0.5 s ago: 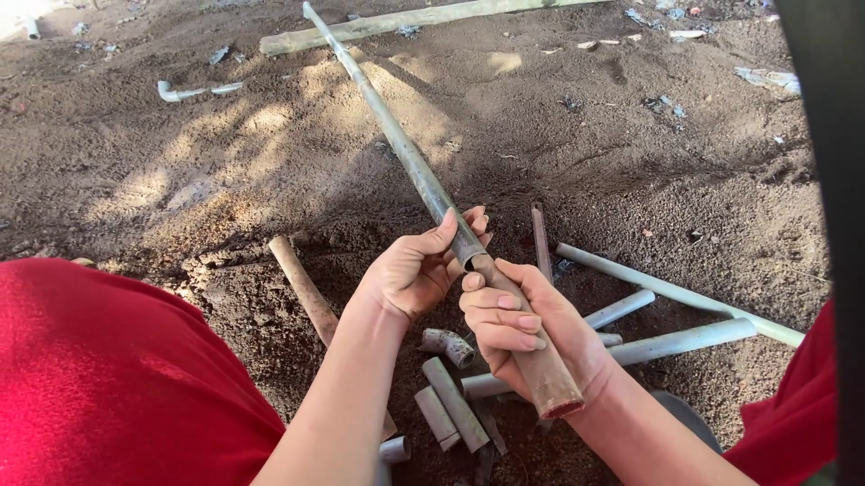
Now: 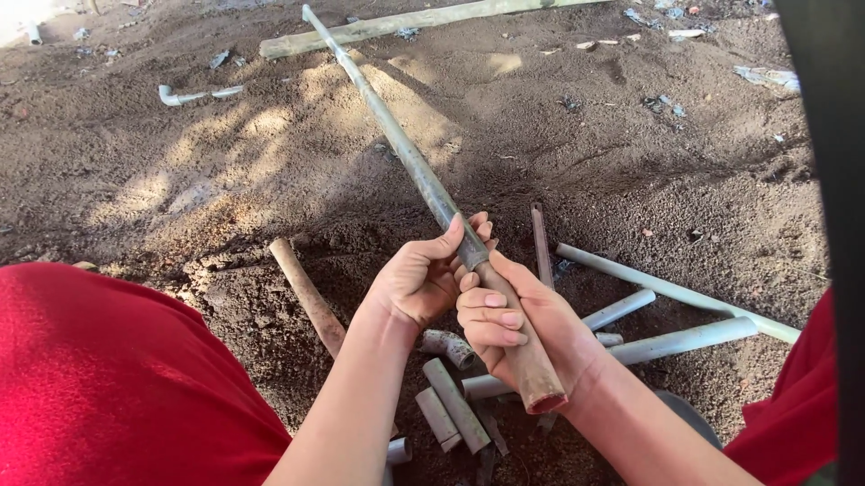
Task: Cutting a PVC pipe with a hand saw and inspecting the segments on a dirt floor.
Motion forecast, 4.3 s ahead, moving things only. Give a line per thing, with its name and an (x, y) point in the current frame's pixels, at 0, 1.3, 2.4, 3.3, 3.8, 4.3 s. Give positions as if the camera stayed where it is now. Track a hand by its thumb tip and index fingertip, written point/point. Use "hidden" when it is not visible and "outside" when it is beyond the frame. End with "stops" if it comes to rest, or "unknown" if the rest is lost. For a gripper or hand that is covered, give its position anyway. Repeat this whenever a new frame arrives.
long grey PVC pipe: (400, 142) (387, 155) (396, 154) (386, 150) (392, 151) (323, 169)
short tapered wooden stick: (520, 340) (486, 345) (489, 326) (498, 347) (514, 339) (559, 326)
left hand: (454, 221)/(476, 219) (448, 229)/(450, 241) (458, 222)/(456, 245) (462, 239)/(464, 252) (475, 239)/(472, 245) (466, 240)/(474, 249)
right hand: (494, 250)/(475, 278) (463, 333)/(461, 366) (498, 290)/(479, 324) (483, 365)/(500, 393) (487, 354)/(502, 375) (542, 340)/(545, 351)

